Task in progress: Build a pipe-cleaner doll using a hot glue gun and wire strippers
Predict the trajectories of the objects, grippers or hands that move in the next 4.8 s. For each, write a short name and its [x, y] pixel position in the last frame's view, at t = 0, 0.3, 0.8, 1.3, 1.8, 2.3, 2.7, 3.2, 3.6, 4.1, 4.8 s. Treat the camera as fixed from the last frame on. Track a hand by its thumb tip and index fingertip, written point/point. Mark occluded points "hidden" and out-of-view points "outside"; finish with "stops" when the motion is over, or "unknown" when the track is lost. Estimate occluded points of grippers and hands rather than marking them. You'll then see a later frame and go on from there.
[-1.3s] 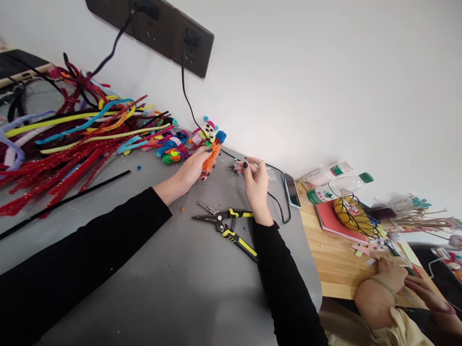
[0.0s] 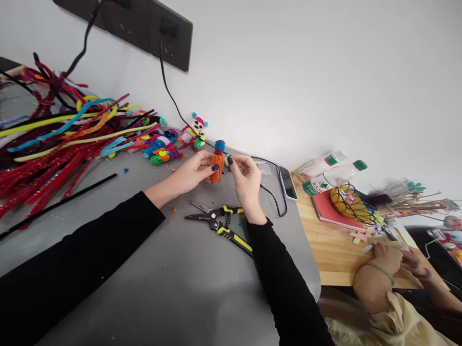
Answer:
orange pipe-cleaner doll with blue top: [217, 162] [218, 164] [220, 165] [221, 165] [220, 165] [221, 167] [221, 168] [218, 157] [212, 157] stops
pink hot glue gun: [231, 162] [231, 162] [231, 162] [231, 162] [231, 162] [231, 162] [231, 162] [231, 162] [242, 164] [243, 165] [254, 149]
left hand: [220, 167]/[216, 161] [222, 167]/[217, 162] [226, 170]/[220, 163] [226, 171]/[221, 164] [226, 170]/[219, 163] [226, 174]/[221, 165] [227, 176]/[221, 166] [221, 163]/[222, 158] [205, 149]/[212, 153] [217, 158]/[216, 157] [211, 157]/[216, 162]
right hand: [231, 160]/[231, 160] [230, 160]/[230, 160] [231, 160]/[229, 161] [230, 161]/[227, 162] [233, 159]/[232, 163] [233, 162]/[228, 169] [232, 162]/[227, 171] [243, 156]/[242, 164] [249, 165]/[254, 162] [244, 175]/[250, 173] [253, 159]/[261, 152]

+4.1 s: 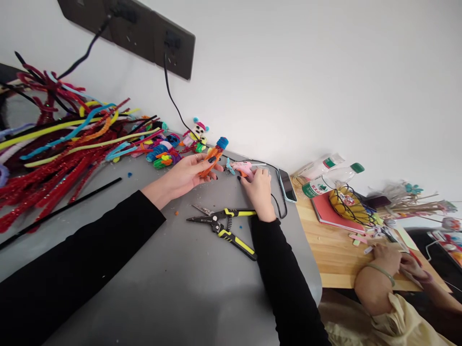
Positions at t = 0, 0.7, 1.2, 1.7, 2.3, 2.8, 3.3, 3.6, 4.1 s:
orange pipe-cleaner doll with blue top: [214, 158] [212, 160] [212, 163] [212, 163] [212, 163] [212, 163] [184, 130] [153, 110] [113, 92]
pink hot glue gun: [243, 168] [254, 153] [252, 153] [250, 152] [251, 152] [255, 152] [245, 166] [245, 167] [242, 170]
left hand: [218, 162]/[218, 161] [212, 161]/[218, 166] [215, 164]/[218, 171] [215, 165]/[217, 172] [211, 165]/[217, 172] [210, 164]/[219, 171] [180, 133]/[191, 137] [151, 114]/[167, 117] [117, 101]/[130, 100]
right hand: [244, 178]/[251, 176] [254, 162]/[261, 156] [254, 162]/[258, 155] [252, 162]/[256, 155] [254, 161]/[258, 154] [258, 160]/[262, 154] [245, 173]/[250, 168] [244, 173]/[249, 171] [248, 169]/[250, 170]

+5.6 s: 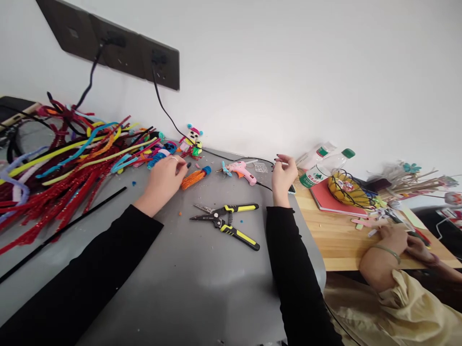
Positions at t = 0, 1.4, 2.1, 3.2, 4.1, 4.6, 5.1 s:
pale yellow pipe cleaner: [103, 160] [171, 109] [255, 160] [267, 191] [260, 184] [258, 189] [257, 178]
left hand: [184, 166]/[184, 170] [160, 143]/[161, 141] [217, 174]/[218, 178] [216, 172]/[212, 182] [224, 170]/[218, 170] [222, 166]/[216, 168] [221, 165]/[218, 164]
right hand: [280, 165]/[278, 157] [239, 166]/[235, 156] [237, 160]/[233, 164] [224, 173]/[220, 178] [224, 168]/[224, 171] [224, 172]/[222, 175] [224, 168]/[227, 171]

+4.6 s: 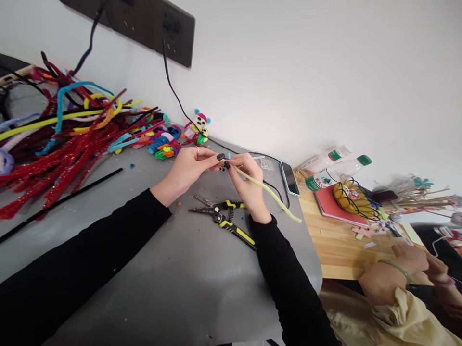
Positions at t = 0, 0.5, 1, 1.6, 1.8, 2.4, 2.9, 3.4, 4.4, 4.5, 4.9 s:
pale yellow pipe cleaner: [266, 187] [266, 175] [266, 176] [270, 179] [271, 179] [272, 179] [271, 175] [272, 182] [260, 196] [264, 190] [268, 163]
left hand: [230, 158]/[221, 160] [229, 157]/[225, 155] [232, 159]/[227, 159] [230, 160]/[226, 156] [231, 160]/[226, 156] [230, 162]/[227, 159] [223, 165]/[225, 163] [225, 165]/[223, 163] [229, 161]/[223, 157] [229, 162]/[223, 157] [231, 164]/[224, 160]

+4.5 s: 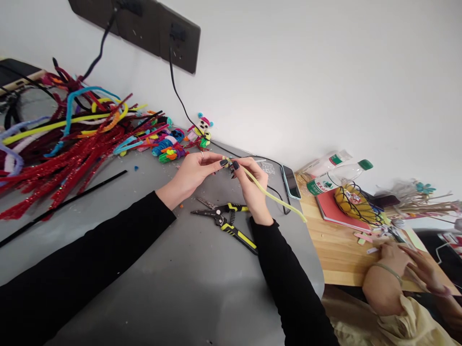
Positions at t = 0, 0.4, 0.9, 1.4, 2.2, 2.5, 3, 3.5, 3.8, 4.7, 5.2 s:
pale yellow pipe cleaner: [266, 193] [270, 167] [261, 161] [264, 159] [263, 156] [248, 159] [265, 154] [265, 155] [258, 153] [254, 153] [256, 196]
left hand: [232, 165]/[225, 160] [234, 167]/[226, 163] [228, 166]/[228, 167] [232, 163]/[226, 160] [237, 167]/[227, 175] [238, 172]/[226, 181] [232, 168]/[227, 182] [232, 168]/[228, 181] [231, 173]/[229, 179] [229, 174]/[226, 182] [226, 166]/[223, 177]
right hand: [234, 164]/[230, 164] [235, 163]/[235, 164] [232, 165]/[231, 167] [233, 162]/[234, 164] [230, 165]/[230, 162] [230, 166]/[230, 170] [232, 163]/[234, 168] [238, 161]/[238, 164] [237, 161]/[236, 166] [235, 161]/[236, 171] [231, 172]/[225, 172]

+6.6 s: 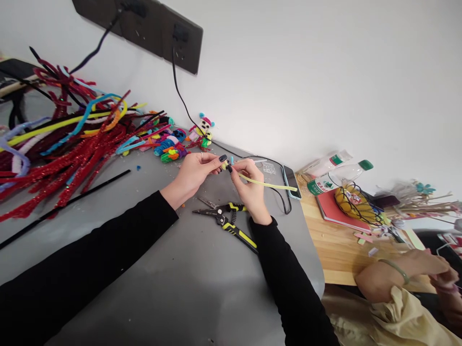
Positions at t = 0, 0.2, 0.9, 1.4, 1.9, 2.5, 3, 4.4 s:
black and yellow wire strippers: [227, 218] [227, 218] [241, 231] [267, 198] [262, 199] [262, 200] [259, 208] [268, 193]
pale yellow pipe cleaner: [260, 183] [259, 183] [235, 186] [235, 201] [235, 209] [225, 219] [210, 235] [210, 235]
left hand: [234, 160]/[224, 164] [231, 158]/[222, 164] [227, 157]/[221, 159] [226, 168]/[228, 170] [226, 173]/[228, 176] [228, 178]/[228, 181] [224, 187]/[224, 192] [224, 157]/[220, 162]
right hand: [231, 169]/[232, 174] [229, 168]/[229, 173] [262, 253]/[246, 221] [281, 219]/[274, 195] [273, 215]/[266, 193] [274, 217]/[266, 195] [270, 220]/[263, 209] [227, 166]/[222, 170]

